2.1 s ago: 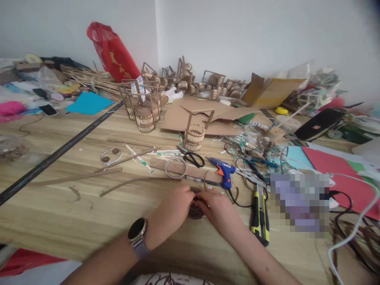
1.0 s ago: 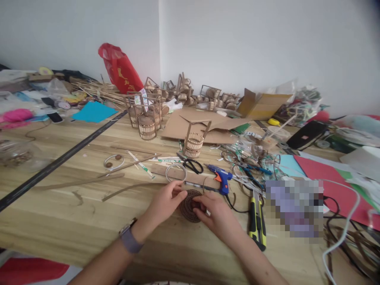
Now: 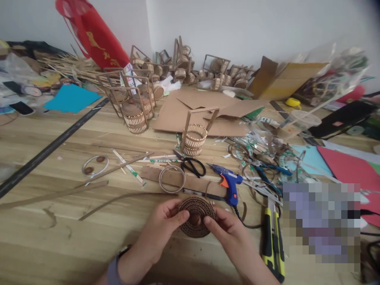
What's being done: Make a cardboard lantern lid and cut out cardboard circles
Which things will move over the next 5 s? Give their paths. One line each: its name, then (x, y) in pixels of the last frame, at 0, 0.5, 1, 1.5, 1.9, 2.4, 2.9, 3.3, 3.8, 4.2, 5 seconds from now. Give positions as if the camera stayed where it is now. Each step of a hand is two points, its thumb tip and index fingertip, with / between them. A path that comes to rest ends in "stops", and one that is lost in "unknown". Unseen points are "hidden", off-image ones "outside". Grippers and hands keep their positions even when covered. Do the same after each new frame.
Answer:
round coiled cardboard lid with knob: (196, 217) (197, 221) (200, 226) (201, 227) (204, 235) (202, 236) (199, 242) (201, 224) (199, 220) (197, 221) (197, 225)
left hand: (195, 212)/(195, 208) (195, 216)/(196, 212) (200, 223)/(203, 227) (198, 226)/(203, 229) (200, 222)/(205, 234) (198, 218)/(197, 234) (197, 219)/(193, 234) (200, 229)/(200, 223) (196, 223)/(199, 218) (195, 222)/(197, 221) (198, 226)/(199, 226)
right hand: (202, 216)/(197, 221) (203, 218)/(196, 222) (205, 216)/(201, 232) (207, 216)/(202, 231) (209, 210)/(206, 229) (209, 213)/(205, 229) (202, 219)/(200, 236) (211, 210)/(202, 222) (208, 213)/(198, 220) (206, 215)/(197, 223) (204, 216)/(197, 228)

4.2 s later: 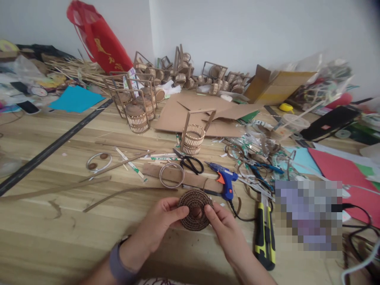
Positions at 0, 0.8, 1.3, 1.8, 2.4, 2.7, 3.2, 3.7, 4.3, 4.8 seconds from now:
round coiled cardboard lid with knob: (195, 210) (195, 214) (193, 232) (195, 225) (199, 215) (195, 208) (193, 209) (194, 211) (191, 207) (192, 207)
left hand: (193, 209)/(195, 211) (196, 212)/(197, 216) (190, 203)/(187, 221) (189, 203)/(188, 221) (198, 213)/(200, 213) (192, 207)/(196, 206) (192, 208)/(196, 205) (193, 208)/(196, 207) (192, 205)/(194, 205) (190, 205)/(193, 205)
right hand: (203, 204)/(195, 214) (202, 205)/(195, 218) (201, 207)/(200, 224) (200, 206)/(199, 222) (210, 202)/(201, 213) (204, 209)/(194, 203) (202, 210)/(194, 207) (199, 209)/(191, 212) (195, 211)/(188, 209) (197, 212)/(190, 207)

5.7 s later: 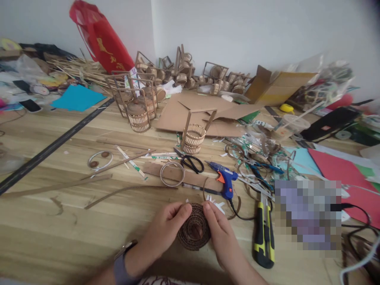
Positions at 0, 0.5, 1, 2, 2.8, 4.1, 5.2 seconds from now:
round coiled cardboard lid with knob: (194, 227) (195, 223) (195, 230) (198, 206) (195, 200) (193, 199) (195, 205)
left hand: (193, 205)/(193, 222) (190, 201)/(191, 216) (192, 203)/(191, 222) (196, 209)/(198, 208) (192, 204)/(195, 203) (192, 204)/(192, 199) (189, 200)/(195, 203)
right hand: (203, 204)/(199, 219) (204, 203)/(201, 216) (204, 205)/(198, 220) (208, 200)/(198, 203) (204, 201)/(195, 203) (198, 205)/(193, 208) (207, 203)/(198, 206)

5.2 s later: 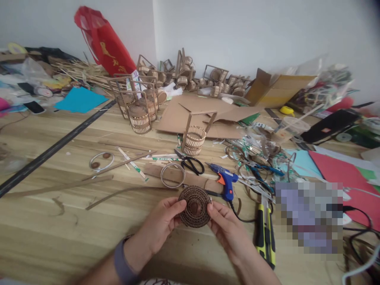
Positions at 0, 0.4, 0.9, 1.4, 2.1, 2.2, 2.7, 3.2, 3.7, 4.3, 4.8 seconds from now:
left hand: (189, 201)/(195, 204) (189, 200)/(195, 207) (195, 210)/(198, 212) (193, 208)/(198, 211) (192, 209)/(198, 210) (193, 211)/(198, 211) (188, 198)/(192, 201) (192, 205)/(194, 202) (193, 207)/(194, 202) (191, 204)/(192, 198) (191, 204)/(194, 200)

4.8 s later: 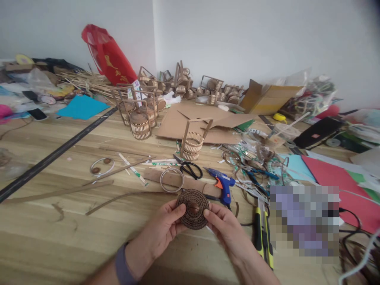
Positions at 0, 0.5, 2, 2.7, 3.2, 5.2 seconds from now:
round coiled cardboard lid with knob: (193, 209) (189, 199) (196, 207) (193, 203) (194, 189) hidden
left hand: (190, 206)/(193, 204) (190, 200)/(191, 195) (197, 200)/(197, 198) (196, 199)/(193, 193) (189, 196)/(188, 190) (193, 203)/(193, 206)
right hand: (202, 209)/(196, 212) (198, 205)/(199, 194) (199, 208)/(198, 194) (200, 205)/(204, 195) (201, 187)/(200, 185) unknown

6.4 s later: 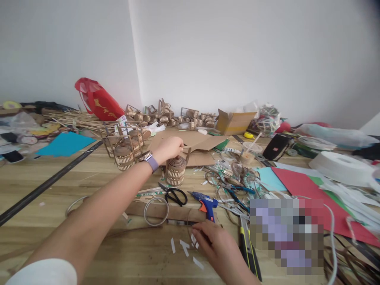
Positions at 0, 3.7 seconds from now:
round coiled cardboard lid with knob: (176, 162) (96, 153)
slatted cardboard lantern with handle: (176, 169) (99, 158)
left hand: (185, 150)/(184, 145) (98, 142)/(93, 138)

